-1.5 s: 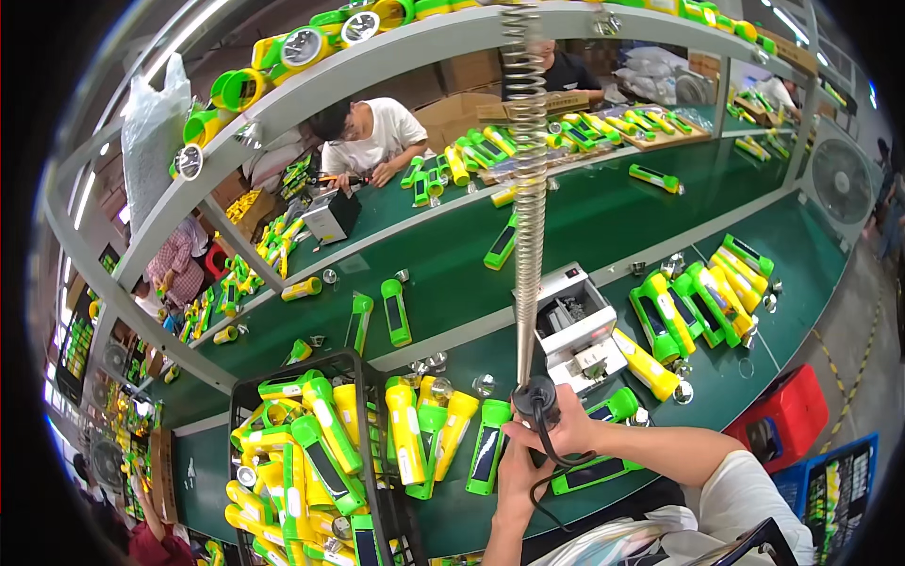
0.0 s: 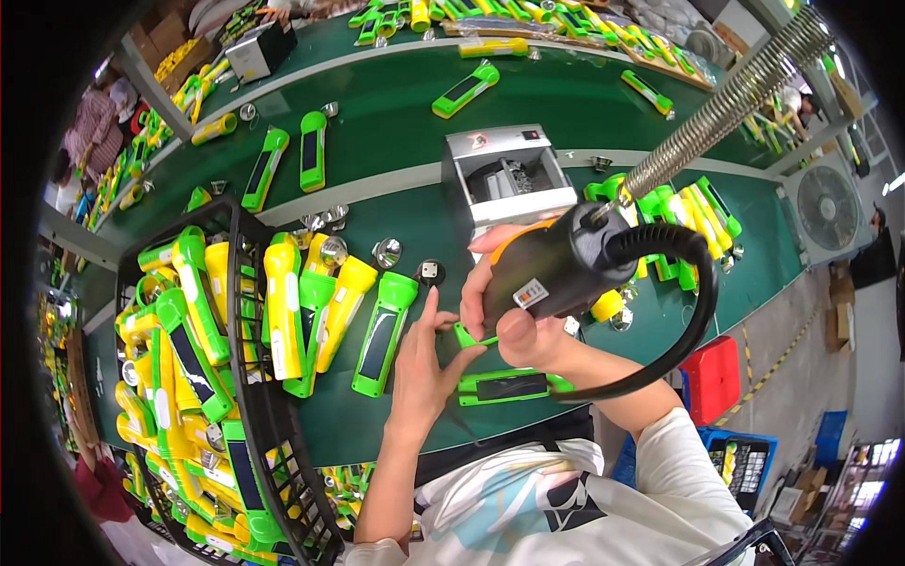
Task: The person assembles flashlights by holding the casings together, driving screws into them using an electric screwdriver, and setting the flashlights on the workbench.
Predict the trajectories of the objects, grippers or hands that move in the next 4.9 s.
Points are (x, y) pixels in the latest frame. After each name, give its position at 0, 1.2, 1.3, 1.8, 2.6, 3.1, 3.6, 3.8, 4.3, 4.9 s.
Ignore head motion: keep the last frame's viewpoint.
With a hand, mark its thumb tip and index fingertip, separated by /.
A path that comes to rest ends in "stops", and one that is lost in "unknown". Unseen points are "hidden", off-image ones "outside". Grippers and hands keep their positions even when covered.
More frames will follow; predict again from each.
black and orange electric screwdriver: (552, 269) (497, 317) (493, 324) (689, 225) (638, 206) (607, 161) (558, 298) (556, 297) (508, 316) (653, 261)
green and yellow solar flashlight: (474, 335) (550, 315) (556, 314) (513, 315) (510, 322) (519, 313) (473, 326) (474, 326) (560, 300) (505, 319)
left hand: (478, 352)/(434, 288) (478, 357)/(425, 295) (479, 361)/(423, 298) (469, 350)/(459, 320) (468, 360)/(462, 332) (475, 349)/(470, 321) (475, 350)/(472, 323) (477, 351)/(475, 321) (472, 354)/(468, 329) (471, 349)/(466, 321)
right hand: (511, 333)/(475, 233) (439, 358)/(442, 294) (436, 363)/(439, 299) (710, 253)/(638, 174) (601, 227)/(566, 172) (574, 181)/(534, 164) (500, 355)/(479, 302) (525, 359)/(482, 271) (453, 371)/(450, 324) (571, 307)/(576, 219)

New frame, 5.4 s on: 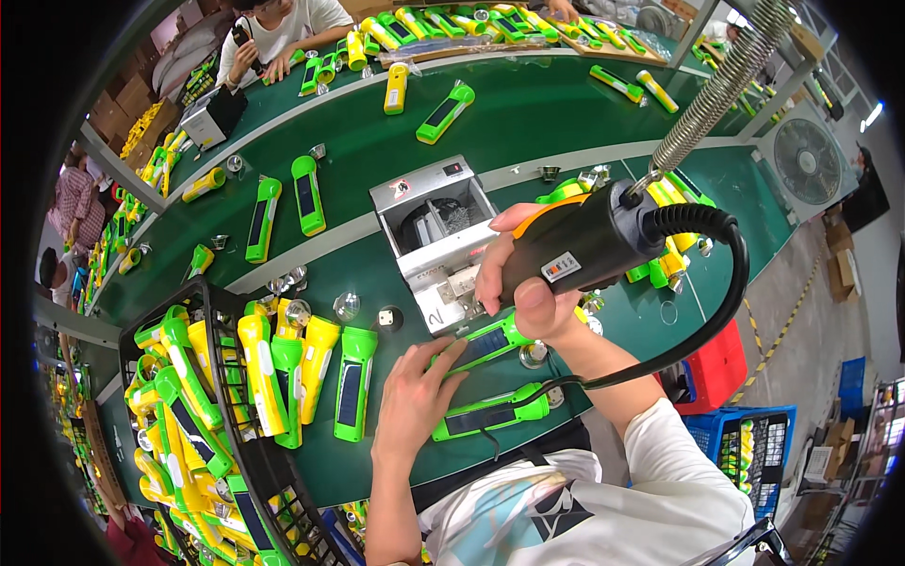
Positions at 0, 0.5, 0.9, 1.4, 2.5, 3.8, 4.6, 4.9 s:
black and orange electric screwdriver: (577, 245) (469, 160) (528, 207) (531, 232) (605, 287) (559, 238) (572, 314) (558, 336)
left hand: (464, 379)/(460, 343) (469, 378)/(465, 341) (478, 372)/(476, 346) stops
right hand: (519, 294)/(499, 214) (428, 207)/(424, 199) (469, 260)/(466, 227) (475, 286)/(478, 241) (550, 340)/(526, 258) (514, 289)/(496, 226) (510, 361)/(505, 303) (495, 385)/(499, 322)

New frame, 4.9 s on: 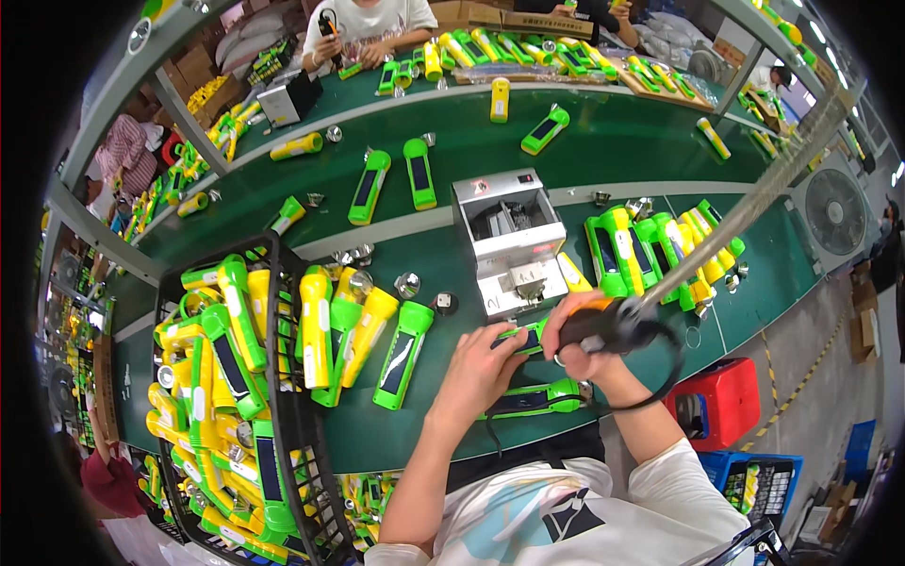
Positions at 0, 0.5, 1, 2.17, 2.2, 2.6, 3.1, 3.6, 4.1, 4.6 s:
black and orange electric screwdriver: (600, 327) (622, 300) (658, 250) (586, 355) (584, 361) (578, 357) (568, 358) (583, 348) (559, 406) (549, 390)
green and yellow solar flashlight: (523, 340) (530, 342) (536, 334) (578, 155) (595, 138) (551, 111) (582, 127) stops
green and yellow solar flashlight: (369, 187) (369, 187) (369, 187) (369, 187) (369, 187) (369, 187) (369, 187) (334, 188) (362, 299) (412, 287)
left hand: (522, 361)/(526, 336) (518, 361)/(523, 338) (511, 366)/(518, 342) (380, 199)/(368, 183) (390, 167)/(378, 153) (487, 126)/(484, 118) (458, 167)/(436, 130) (352, 218)/(329, 177) (377, 331)/(349, 289) (399, 310)/(389, 264)
right hand: (541, 361)/(550, 311) (564, 335)/(575, 281) (629, 275)/(617, 228) (594, 391)/(587, 333) (595, 402)/(580, 344) (582, 386)/(577, 316) (573, 388)/(561, 312) (587, 377)/(584, 308) (562, 423)/(555, 352) (560, 412)/(541, 339)

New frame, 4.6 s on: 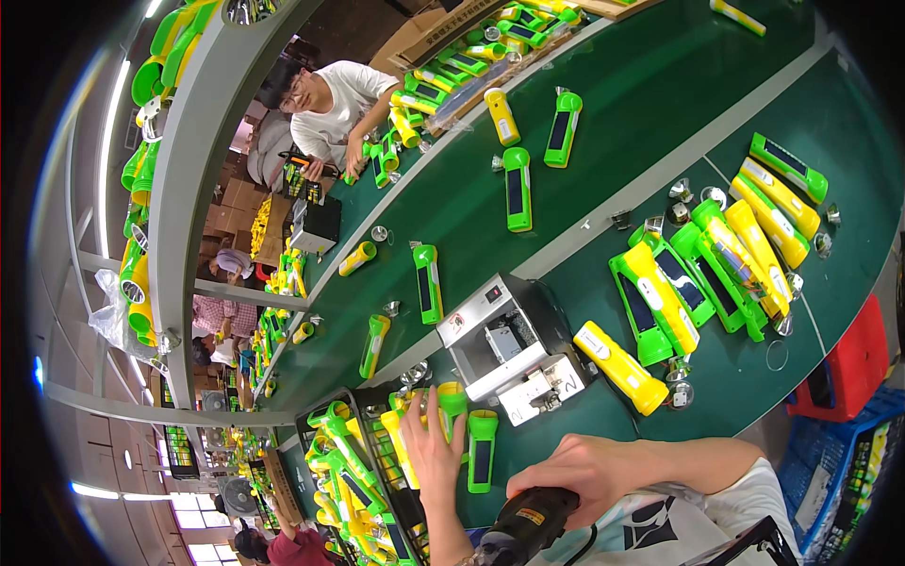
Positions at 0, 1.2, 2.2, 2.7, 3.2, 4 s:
black and orange electric screwdriver: (526, 524) (536, 515) (534, 509) (540, 516) (539, 515) (538, 500)
green and yellow solar flashlight: (452, 410) (466, 425) stops
green and yellow solar flashlight: (399, 444) (383, 355) (389, 339) (381, 404) (401, 415) (404, 431)
left hand: (460, 417)/(433, 391) (442, 301)/(418, 294) (409, 359)/(380, 349) (395, 405)/(371, 394) (405, 403)/(383, 385) (454, 291)/(434, 286)
right hand: (552, 527)/(510, 491) (559, 517)/(514, 488) (551, 513)/(517, 483) (558, 518)/(518, 489) (557, 514)/(516, 486) (552, 506)/(517, 474)

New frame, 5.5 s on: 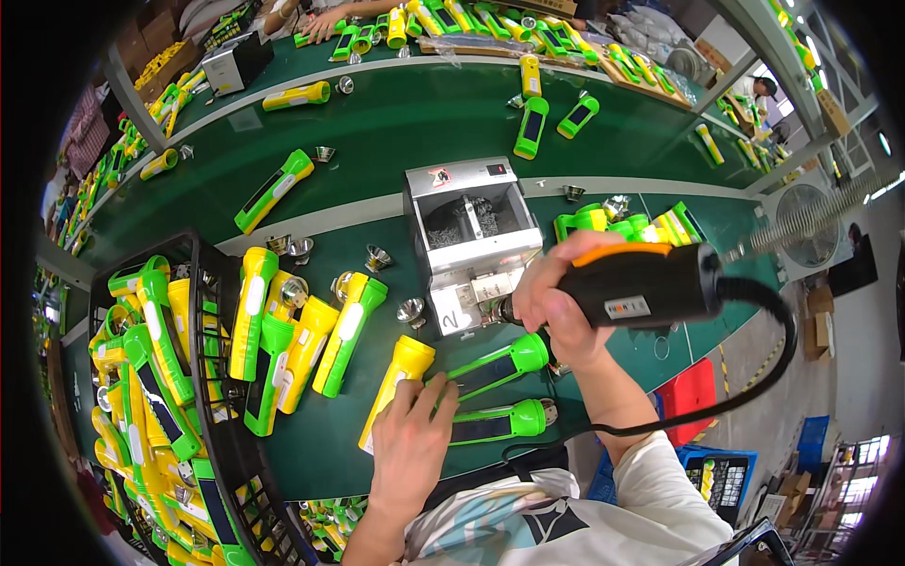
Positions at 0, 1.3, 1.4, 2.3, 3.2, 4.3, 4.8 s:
black and orange electric screwdriver: (629, 287) (629, 278) (629, 279) (621, 286) (613, 285) (559, 312) (609, 336)
green and yellow solar flashlight: (495, 368) (516, 357) (516, 357) (515, 360) (511, 359) (500, 369) (503, 363)
left hand: (453, 411)/(448, 386) (476, 393)/(504, 347) (475, 394)/(504, 347) (496, 388)/(505, 352) (493, 388)/(498, 349) (496, 391)/(497, 360) (493, 388)/(496, 350)
right hand: (539, 301)/(558, 242) (543, 309)/(550, 264) (544, 308)/(550, 263) (530, 311)/(543, 272) (527, 316)/(535, 276) (498, 335)/(515, 303) (530, 333)/(564, 299)

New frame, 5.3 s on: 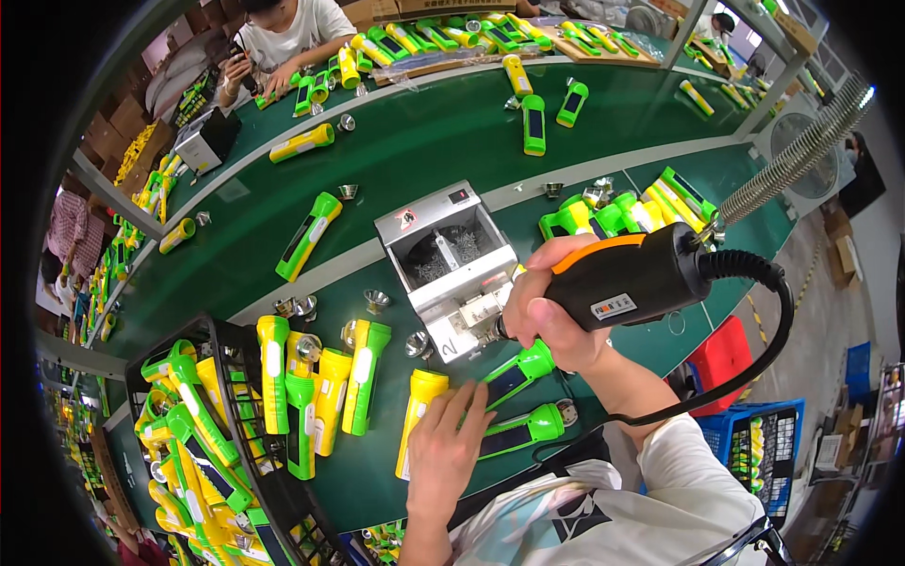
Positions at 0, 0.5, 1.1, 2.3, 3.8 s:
black and orange electric screwdriver: (622, 279) (609, 284) (505, 191) (616, 308) (608, 347)
left hand: (490, 417)/(482, 391) (495, 443)/(482, 421) (535, 429)/(517, 386) (528, 418)/(523, 378) (525, 418)/(515, 375)
right hand: (521, 310)/(530, 258) (506, 314)/(514, 260) (444, 256)/(447, 227) (531, 346)/(539, 309) (529, 365)/(545, 316)

